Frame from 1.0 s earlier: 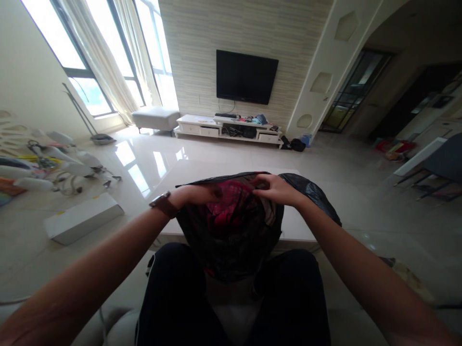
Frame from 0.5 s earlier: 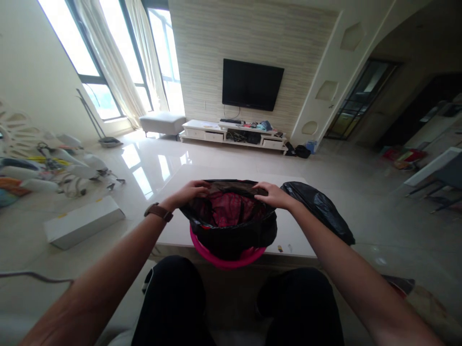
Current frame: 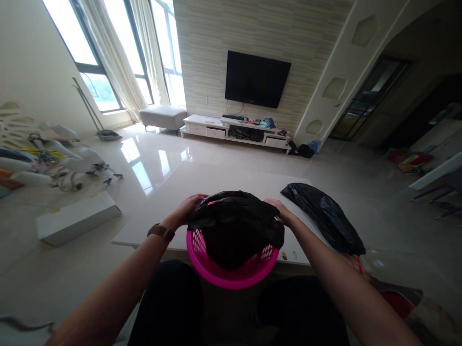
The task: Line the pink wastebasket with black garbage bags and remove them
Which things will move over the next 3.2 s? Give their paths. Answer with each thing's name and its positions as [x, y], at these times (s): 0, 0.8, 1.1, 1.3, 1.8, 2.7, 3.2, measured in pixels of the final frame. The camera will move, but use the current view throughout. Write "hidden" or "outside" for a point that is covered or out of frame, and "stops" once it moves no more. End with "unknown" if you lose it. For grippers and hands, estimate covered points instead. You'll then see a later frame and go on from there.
pink plastic wastebasket: [233, 232] [233, 222] [233, 222] [233, 222] [233, 222] [233, 254] [238, 262]
black garbage bag: [234, 221] [235, 216] [232, 216] [233, 219] [233, 219] [233, 253] [238, 259]

